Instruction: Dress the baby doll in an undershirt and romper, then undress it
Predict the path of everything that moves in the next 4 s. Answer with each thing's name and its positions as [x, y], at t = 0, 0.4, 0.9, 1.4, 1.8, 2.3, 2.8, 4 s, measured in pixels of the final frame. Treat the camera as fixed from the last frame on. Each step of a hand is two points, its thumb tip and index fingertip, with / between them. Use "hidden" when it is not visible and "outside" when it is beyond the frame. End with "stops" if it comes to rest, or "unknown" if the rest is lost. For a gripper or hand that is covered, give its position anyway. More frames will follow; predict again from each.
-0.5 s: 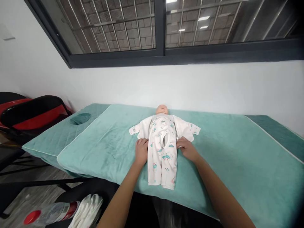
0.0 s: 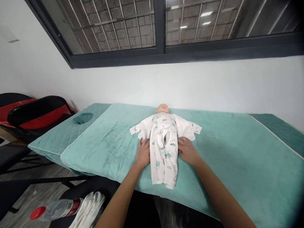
left hand: [152, 150]/[156, 148] [156, 151]/[160, 147] [140, 136]/[138, 133] [138, 132]/[138, 132] [137, 133]/[137, 132] [149, 125]/[149, 123] [162, 142]/[165, 144] [160, 110]/[161, 112]
right hand: [180, 149]/[174, 150] [176, 150]/[171, 151] [190, 138]/[191, 135] [188, 125]/[188, 127] [168, 121]/[167, 124] [168, 123]/[175, 129] [169, 142]/[173, 138] [165, 120]/[165, 120]

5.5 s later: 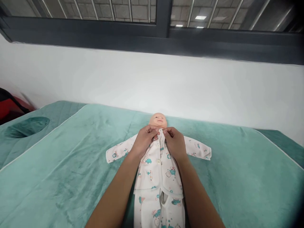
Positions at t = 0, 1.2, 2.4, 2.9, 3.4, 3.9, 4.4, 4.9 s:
right hand: [165, 132]/[163, 134] [160, 136]/[163, 132] [163, 136]/[162, 131] [163, 135]/[163, 132] [163, 135]/[163, 132] [164, 133]/[163, 132] [163, 135]/[162, 131] [163, 136]/[161, 132]

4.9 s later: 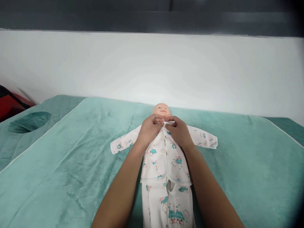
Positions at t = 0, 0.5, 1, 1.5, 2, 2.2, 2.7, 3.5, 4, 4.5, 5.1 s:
left hand: [164, 124]/[164, 119] [164, 123]/[162, 120] [163, 123]/[163, 121] [163, 127]/[162, 130] [164, 134]/[165, 137] [166, 133]/[167, 134] [168, 132]/[166, 133] [164, 137]/[166, 132] [165, 135]/[165, 129] [161, 150]/[161, 152] [164, 153]/[161, 155]
right hand: [167, 126]/[165, 122] [167, 125]/[166, 122] [167, 124]/[166, 122] [162, 136]/[173, 140] [169, 137]/[171, 140] [169, 134]/[170, 137] [169, 136]/[169, 134] [167, 136]/[169, 131] [168, 134]/[169, 130] [164, 150]/[175, 151] [175, 157]/[181, 160]

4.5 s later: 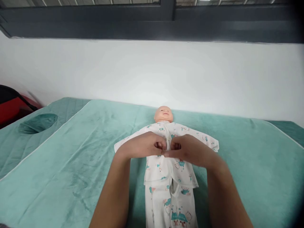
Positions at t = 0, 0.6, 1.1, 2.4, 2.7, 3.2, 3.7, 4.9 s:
left hand: [164, 152]/[165, 154] [167, 155]/[164, 157] [168, 155]/[165, 157] [170, 152]/[165, 156] [168, 148]/[164, 153] [168, 148]/[162, 156] [167, 149]/[162, 156] [161, 160]/[162, 166]
right hand: [167, 153]/[177, 153] [178, 159]/[183, 162] [172, 151]/[176, 156] [172, 152]/[173, 156] [169, 154]/[171, 149] [164, 154]/[170, 149] [165, 159]/[169, 148] [165, 174]/[176, 175]

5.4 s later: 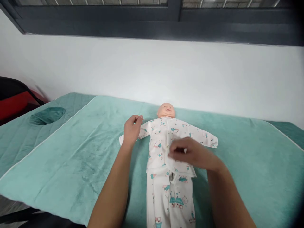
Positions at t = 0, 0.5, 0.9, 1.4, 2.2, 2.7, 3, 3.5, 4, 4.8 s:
white printed baby pants: [171, 201] [171, 201] [171, 201] [171, 201] [171, 201] [170, 203] [168, 207] [168, 201] stops
left hand: [143, 117]/[144, 122] [143, 122]/[141, 128] [129, 140]/[124, 136] [124, 154]/[126, 148] [166, 205]/[169, 201] outside outside outside/[154, 217] outside outside
right hand: [172, 152]/[178, 156] [184, 125]/[183, 124] [209, 140]/[205, 133] [192, 181]/[190, 169] [198, 192]/[198, 189] outside outside outside [198, 191]/[189, 176] [205, 197]/[194, 194]

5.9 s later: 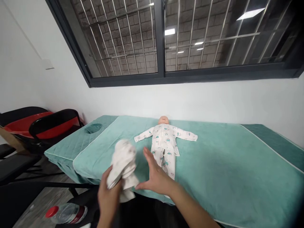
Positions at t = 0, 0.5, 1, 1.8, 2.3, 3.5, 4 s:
bundle of white baby clothes: [122, 167] [201, 132] [197, 148] [195, 144] stops
left hand: [121, 178]/[115, 167] [163, 168]/[165, 161] [151, 157]/[153, 154] [159, 126]/[163, 125] stops
right hand: [139, 184]/[145, 151] [203, 140]/[202, 128] [194, 148]/[195, 138] [162, 126]/[165, 129] [164, 124]/[163, 127] [164, 126]/[164, 128] [162, 125]/[163, 126]

